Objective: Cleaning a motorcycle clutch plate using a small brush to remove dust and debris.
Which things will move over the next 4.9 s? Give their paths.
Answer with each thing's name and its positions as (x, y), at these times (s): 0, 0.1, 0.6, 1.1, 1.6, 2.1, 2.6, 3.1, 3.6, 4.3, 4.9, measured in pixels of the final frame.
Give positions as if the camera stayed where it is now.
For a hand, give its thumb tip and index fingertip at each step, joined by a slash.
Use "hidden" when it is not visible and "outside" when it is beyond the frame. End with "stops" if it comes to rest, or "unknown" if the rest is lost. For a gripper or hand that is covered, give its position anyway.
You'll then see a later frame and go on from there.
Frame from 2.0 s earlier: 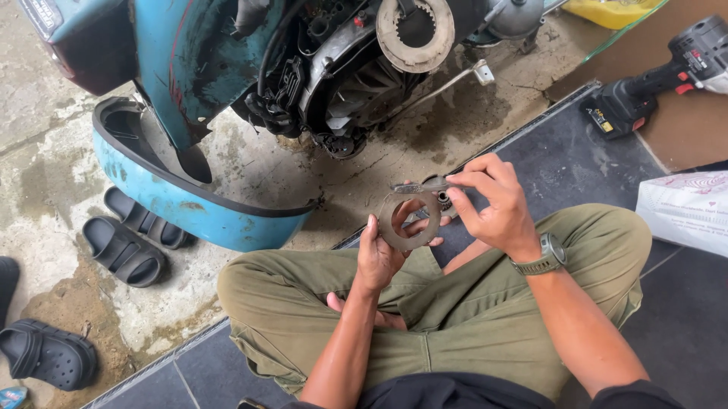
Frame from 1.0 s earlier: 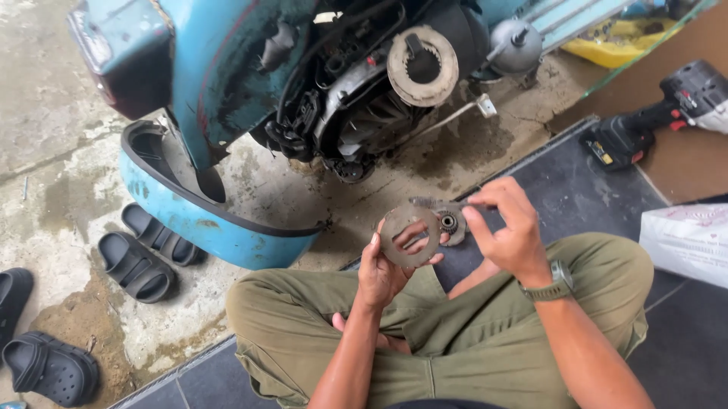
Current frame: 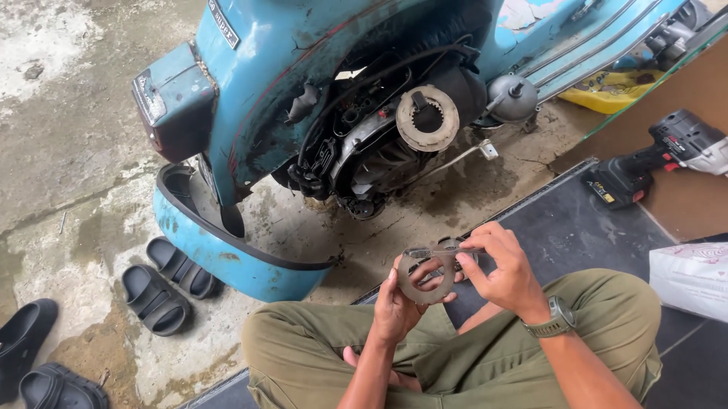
small toothbrush-style cleaning brush: (450, 250) (450, 256) (456, 254) (448, 262) (446, 260) (445, 253) (434, 257) (443, 234) (435, 253) (439, 252) (440, 249)
left hand: (391, 269)/(414, 251) (393, 270)/(413, 253) (393, 277)/(416, 256) (396, 277)/(416, 250) (390, 274)/(406, 251) (386, 274)/(415, 250) (384, 272)/(394, 243) (378, 268)/(396, 239) (382, 271)/(399, 243) (382, 273)/(399, 246) (388, 267)/(401, 240)
right hand: (463, 261)/(463, 248) (459, 265)/(459, 252) (469, 259)/(471, 252) (460, 270)/(458, 261) (463, 271)/(455, 258) (466, 258)/(457, 250) (447, 262)/(443, 256) (462, 239)/(457, 233) (444, 254)/(446, 253) stops

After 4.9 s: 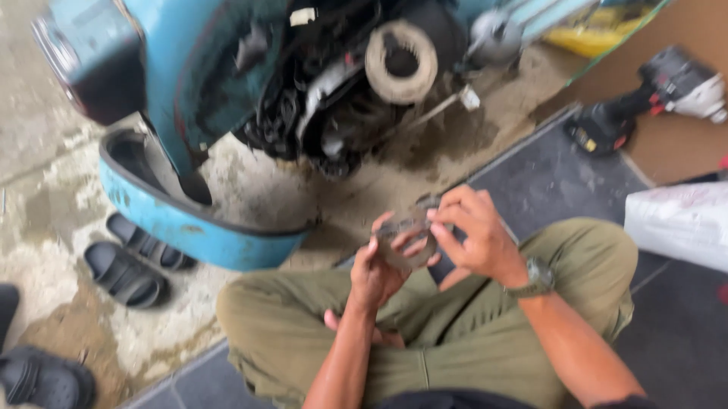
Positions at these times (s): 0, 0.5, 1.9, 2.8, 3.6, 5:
small toothbrush-style cleaning brush: (423, 223) (428, 207) (414, 223) (426, 210) (412, 221) (429, 220)
left hand: (370, 243)/(382, 214) (359, 248)/(376, 214) (366, 237)/(392, 204) (361, 236)/(377, 207) (353, 237)/(378, 206) (368, 242)/(396, 219)
right hand: (429, 227)/(431, 224) (445, 208)/(440, 202) (426, 222)/(428, 221) (437, 213)/(442, 210) (424, 219)/(430, 217) (447, 225)/(448, 216)

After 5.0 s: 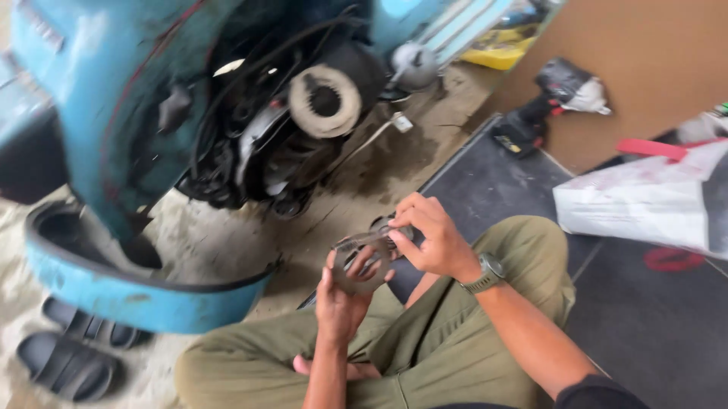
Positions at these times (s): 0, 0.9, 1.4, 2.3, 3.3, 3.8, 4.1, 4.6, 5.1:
ring-shaped metal clutch plate: (362, 264) (368, 259) (369, 262) (370, 259) (363, 258) (357, 262) (357, 260) (357, 261) (343, 260)
small toothbrush-style cleaning brush: (378, 234) (385, 238) (385, 240) (379, 243) (371, 236) (381, 223) (374, 234) (378, 231) (391, 215)
left hand: (325, 267)/(349, 239) (334, 264)/(351, 232) (336, 266)/(353, 235) (331, 270)/(343, 234) (322, 268)/(336, 230) (315, 274)/(328, 233) (316, 278)/(329, 236) (316, 277)/(330, 238) (300, 278)/(316, 232)
right hand: (396, 236)/(394, 228) (405, 238)/(403, 231) (405, 240)/(403, 233) (388, 242)/(393, 238) (383, 231)/(384, 229) (393, 223)/(399, 222) (385, 231)/(391, 230) (391, 229)/(397, 228) (405, 211)/(411, 212)

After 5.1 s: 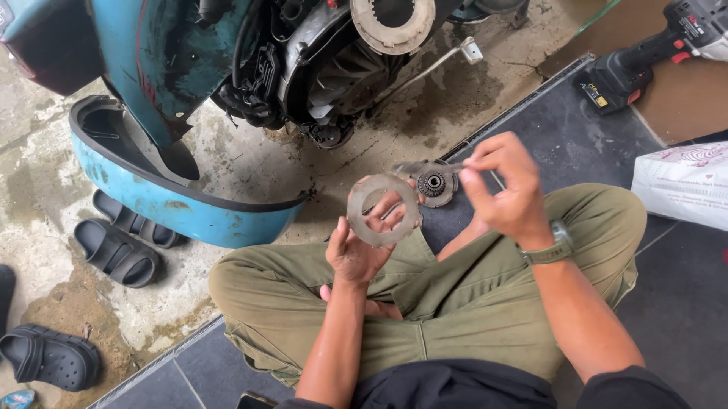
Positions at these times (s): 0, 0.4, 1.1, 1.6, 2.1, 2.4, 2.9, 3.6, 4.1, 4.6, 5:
ring-shaped metal clutch plate: (382, 209) (393, 214) (386, 210) (410, 213) (401, 207) (395, 204) (390, 201) (397, 205) (387, 204) (392, 202) (395, 205)
small toothbrush-style cleaning brush: (445, 168) (422, 186) (454, 165) (429, 183) (433, 181) (433, 178) (441, 177) (429, 183) (447, 161) (424, 176) (425, 177)
left hand: (336, 219)/(359, 175) (348, 229)/(374, 179) (349, 238)/(364, 172) (384, 243)/(383, 186) (377, 211)/(372, 197) (371, 209)/(367, 197) (368, 203)/(364, 193) (375, 205)/(370, 197) (360, 204)/(355, 194) (369, 200)/(366, 188) (369, 203)/(369, 191)
right hand: (462, 167)/(468, 169) (439, 184)/(445, 185) (467, 167)/(475, 168) (442, 183)/(450, 186) (447, 183)/(455, 186) (450, 178)/(456, 180) (458, 176)/(465, 178) (441, 181)/(449, 185) (461, 165)/(469, 169) (437, 177)/(445, 178) (438, 178)/(445, 179)

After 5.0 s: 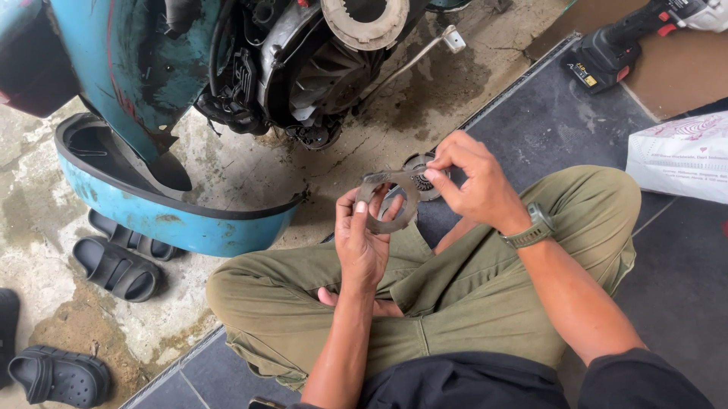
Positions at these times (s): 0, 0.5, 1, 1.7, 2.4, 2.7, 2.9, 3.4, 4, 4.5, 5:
small toothbrush-style cleaning brush: (414, 172) (414, 172) (423, 167) (419, 172) (409, 186) (410, 183) (423, 165) (415, 173) (411, 183) (416, 181) (415, 176)
left hand: (361, 203)/(360, 190) (361, 201)/(359, 190) (359, 204)/(357, 191) (373, 207)/(363, 189) (375, 210)/(364, 195) (374, 209)/(363, 195) (375, 207)/(364, 191) (371, 208)/(360, 192) (374, 211)/(364, 193) (379, 214)/(369, 193) (381, 217)/(367, 191)
right hand: (427, 172)/(435, 172) (429, 173)/(436, 174) (440, 170)/(447, 169) (432, 173)/(441, 173) (421, 183)/(429, 186) (421, 182)/(430, 181) (436, 167)/(445, 165) (426, 174)/(434, 173) (422, 184)/(428, 182) (426, 184)/(434, 182) (430, 174)/(437, 175)

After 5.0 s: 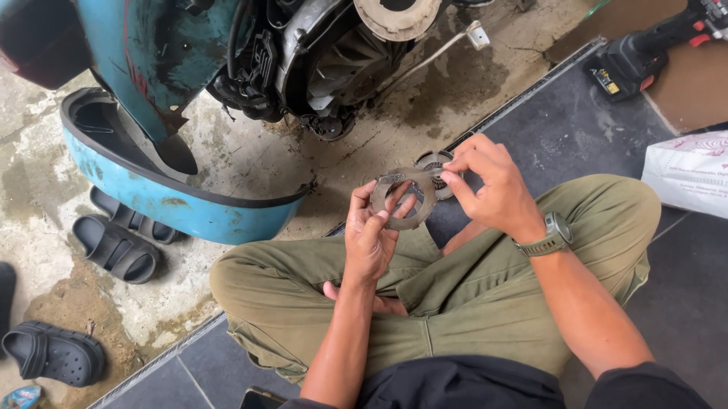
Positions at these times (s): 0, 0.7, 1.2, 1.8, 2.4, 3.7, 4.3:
small toothbrush-style cleaning brush: (428, 174) (421, 190) (440, 176) (436, 178) (454, 152) (438, 167) (428, 169)
left hand: (388, 213)/(376, 186) (388, 213)/(378, 184) (385, 205)/(383, 175) (387, 204)/(371, 172) (381, 200)/(374, 176) (382, 197)/(378, 179) (388, 197)/(382, 181)
right hand: (443, 173)/(450, 174) (434, 191)/(441, 191) (457, 176)/(464, 174) (453, 179)/(459, 179) (472, 154)/(478, 152) (457, 169)/(462, 169) (427, 190)/(433, 171)

